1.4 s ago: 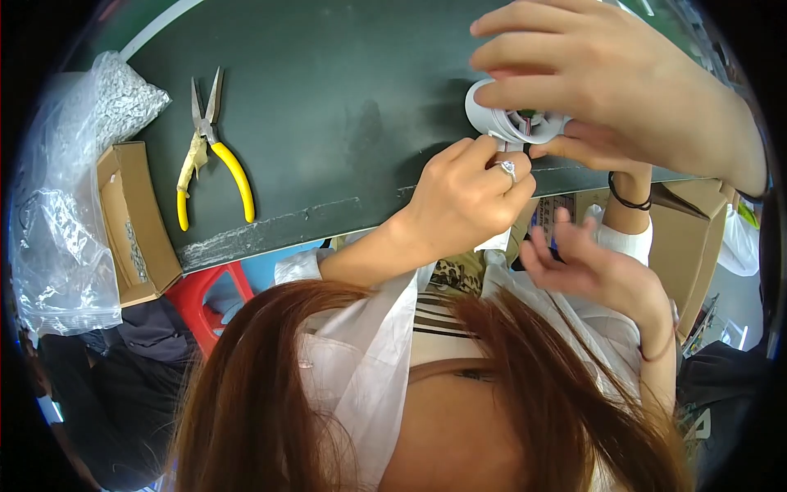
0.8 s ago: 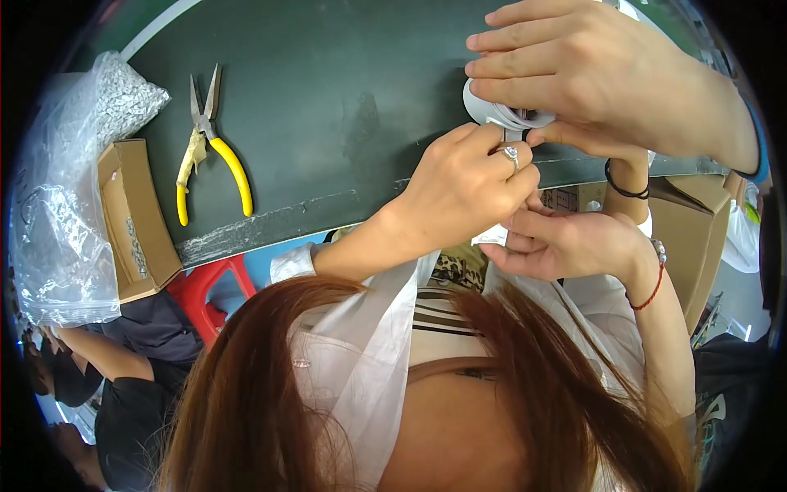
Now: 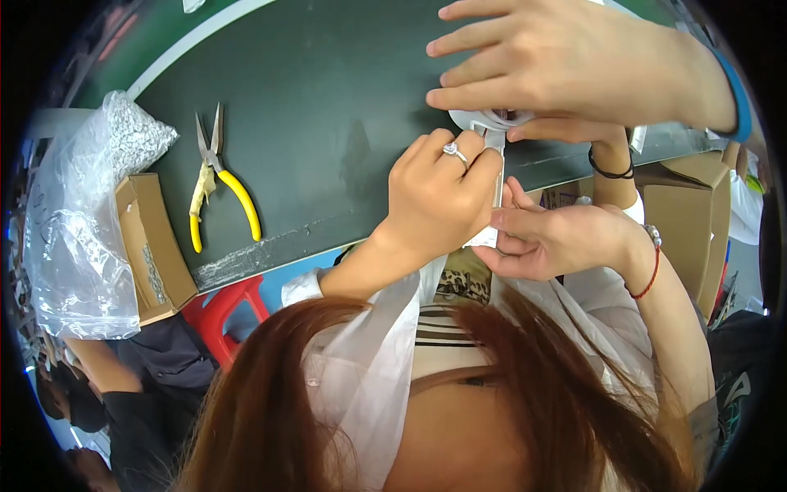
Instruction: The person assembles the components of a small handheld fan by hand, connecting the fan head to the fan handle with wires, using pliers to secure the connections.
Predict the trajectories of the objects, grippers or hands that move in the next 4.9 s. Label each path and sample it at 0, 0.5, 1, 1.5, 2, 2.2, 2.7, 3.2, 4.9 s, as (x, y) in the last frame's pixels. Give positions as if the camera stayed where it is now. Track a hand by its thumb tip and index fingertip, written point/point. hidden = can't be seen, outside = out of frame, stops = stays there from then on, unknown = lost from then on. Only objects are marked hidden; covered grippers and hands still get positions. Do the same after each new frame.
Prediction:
white fan assembly with motor and handle: (492, 135) (525, 110) (521, 106) (530, 155) (532, 174) (536, 177) (516, 193) (498, 209) (540, 156)
left hand: (475, 166)/(493, 160) (524, 160)/(541, 164) (525, 165)/(562, 171) (581, 165)/(600, 130) (598, 168)/(612, 152) (596, 169)/(612, 153) (579, 179)/(602, 178) (581, 202)/(592, 184) (551, 273)/(492, 129)
right hand: (547, 112)/(494, 86) (568, 77)/(539, 64) (554, 119)/(544, 57) (628, 168)/(571, 71) (631, 170)/(591, 114) (617, 168)/(588, 152) (589, 190)/(559, 168) (599, 202)/(561, 169) (613, 143)/(603, 131)

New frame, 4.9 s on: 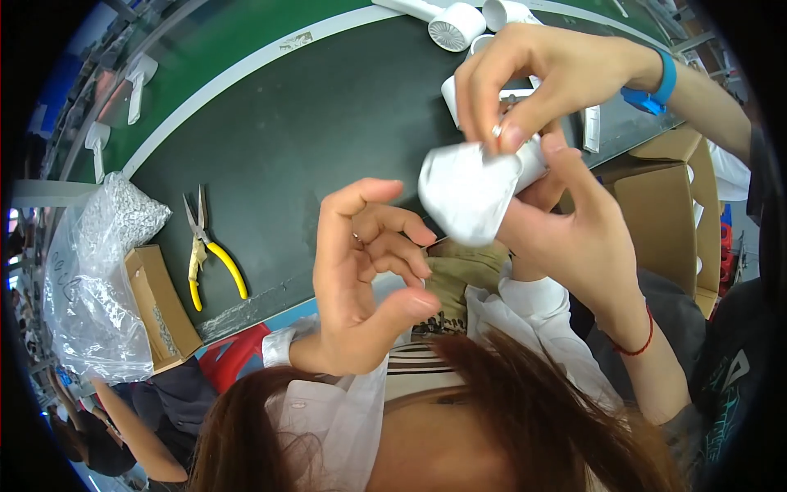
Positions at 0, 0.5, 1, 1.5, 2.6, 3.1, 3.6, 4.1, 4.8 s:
white fan assembly with motor and handle: (486, 182) (570, 131) stops
left hand: (439, 299)/(382, 186) (408, 223)/(405, 199) (387, 206)/(391, 207) (393, 213)/(395, 215) (399, 211)/(400, 210) (397, 216)/(395, 222) (396, 226)/(390, 241) (379, 232)/(375, 241) (377, 292)/(369, 302)
right hand: (506, 158)/(497, 149) (568, 152)/(539, 110) (498, 158)/(489, 162) (474, 176)/(465, 179) unknown

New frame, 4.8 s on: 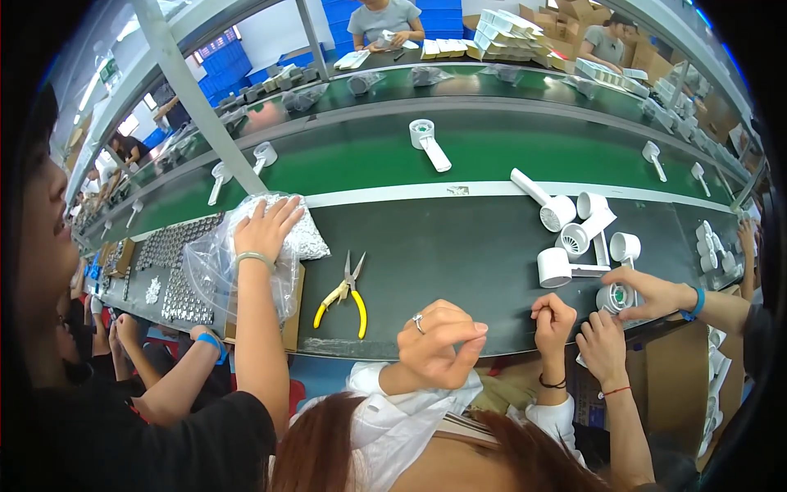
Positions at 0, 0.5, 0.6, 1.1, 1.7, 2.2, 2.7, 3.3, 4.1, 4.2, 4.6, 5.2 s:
left hand: (480, 331)/(480, 326) (478, 322)/(476, 320) (483, 321)/(482, 317) (487, 322)/(491, 319) (492, 332)/(495, 327) (495, 334)/(499, 328) (496, 335)/(500, 329) (501, 337)/(503, 331) (502, 337)/(516, 332) (505, 336)/(514, 332) (513, 326)/(523, 321) (477, 277)/(481, 270)
right hand: (545, 306)/(536, 309) (533, 303)/(527, 303) (534, 305)/(529, 306) (533, 307)/(528, 307) (532, 310)/(527, 310) (532, 311)/(527, 311) (533, 313)/(527, 311) (534, 314)/(528, 312) (534, 313)/(531, 312) (535, 313)/(529, 313) (532, 319)/(526, 312) (538, 312)/(529, 314)

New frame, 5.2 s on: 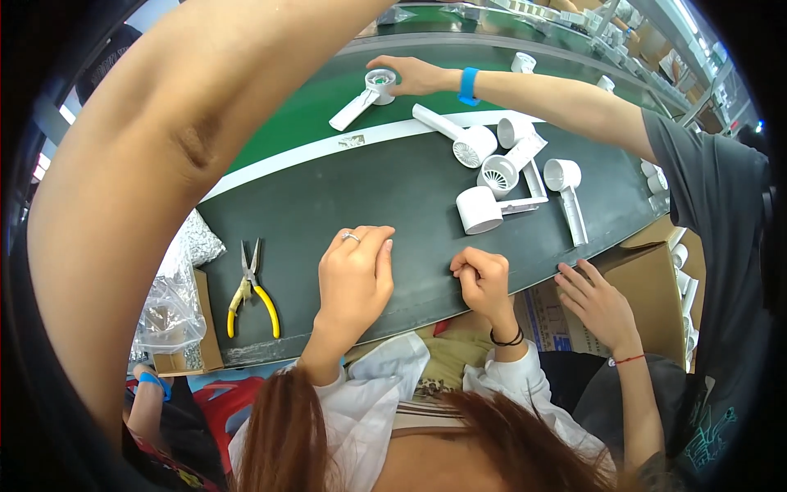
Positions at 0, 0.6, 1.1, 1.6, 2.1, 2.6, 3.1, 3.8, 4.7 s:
white fan shell with grille and handle: (492, 209) (492, 209) (479, 205) (457, 237) (415, 242) stops
white cylindrical fan motor housing with red wire: hidden hidden hidden (552, 228) (552, 228) (552, 228) (505, 245) (495, 294) (484, 300)
left hand: (384, 243)/(388, 234) (422, 253)/(430, 245) (427, 264)/(434, 254) (422, 267)/(410, 217) (388, 240)/(405, 219) (413, 238)/(394, 185) (423, 289)/(390, 234) (463, 304)/(453, 304) (449, 315)/(449, 322)
right hand: (471, 265)/(460, 268) (506, 242)/(502, 229) (466, 231)/(481, 194) (454, 235)/(447, 218) (486, 250)/(481, 226) (527, 223)/(575, 199) (498, 247)/(513, 215) (513, 308)/(492, 263) (469, 305)/(465, 296)

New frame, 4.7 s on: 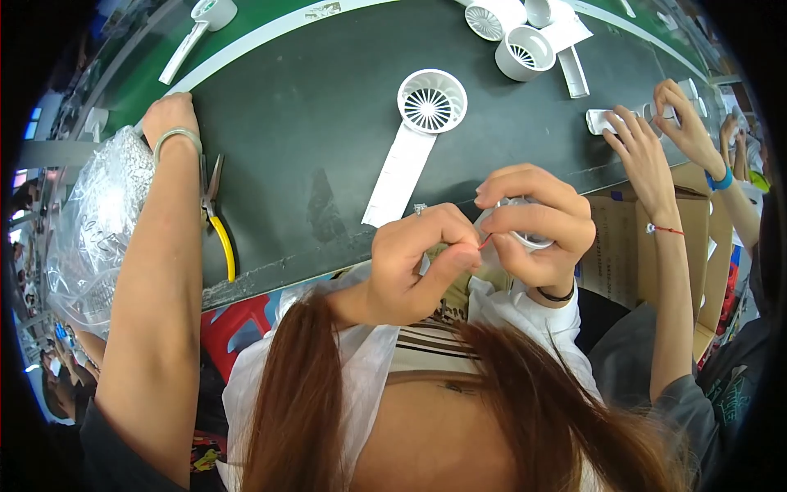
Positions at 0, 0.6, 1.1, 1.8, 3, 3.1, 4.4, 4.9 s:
white cylindrical fan motor housing with red wire: (514, 226) (511, 228) (517, 227) (530, 131) (481, 187) (485, 196) (502, 183) (498, 176)
left hand: (469, 249)/(467, 255) (461, 238)/(457, 260) (448, 235)/(439, 255) (394, 198)/(387, 185) (441, 198)/(440, 204) (450, 217)/(448, 229) (461, 231)/(461, 223) (469, 222)/(457, 211)
right hand: (493, 232)/(491, 221) (486, 238)/(491, 225) (483, 252)/(484, 231) (496, 128)/(503, 121) (458, 196)/(456, 179) (484, 197)/(491, 162) (543, 181)/(530, 146) (503, 175)/(528, 143)

